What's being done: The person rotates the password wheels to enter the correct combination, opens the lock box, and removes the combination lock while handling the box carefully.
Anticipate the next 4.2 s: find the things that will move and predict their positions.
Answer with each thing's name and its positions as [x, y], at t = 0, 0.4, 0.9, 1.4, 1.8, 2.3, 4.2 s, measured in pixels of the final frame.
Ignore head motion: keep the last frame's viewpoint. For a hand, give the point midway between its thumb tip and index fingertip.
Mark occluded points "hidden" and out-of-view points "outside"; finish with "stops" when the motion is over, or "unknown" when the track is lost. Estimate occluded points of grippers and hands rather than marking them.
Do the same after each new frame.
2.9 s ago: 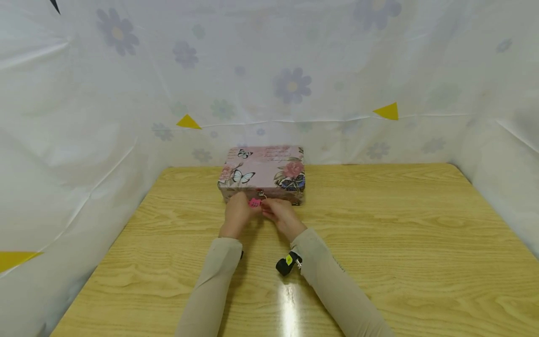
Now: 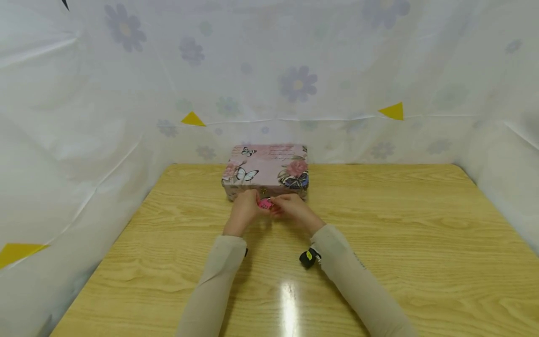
pink combination padlock: [265, 203] [267, 205] [273, 204] [279, 205] [293, 207] [311, 209] [329, 206]
left hand: [266, 209] [267, 210] [272, 209] [280, 209] [294, 210] [308, 208] [326, 206]
right hand: [272, 203] [273, 209] [278, 207] [283, 206] [298, 206] [317, 205] [337, 204]

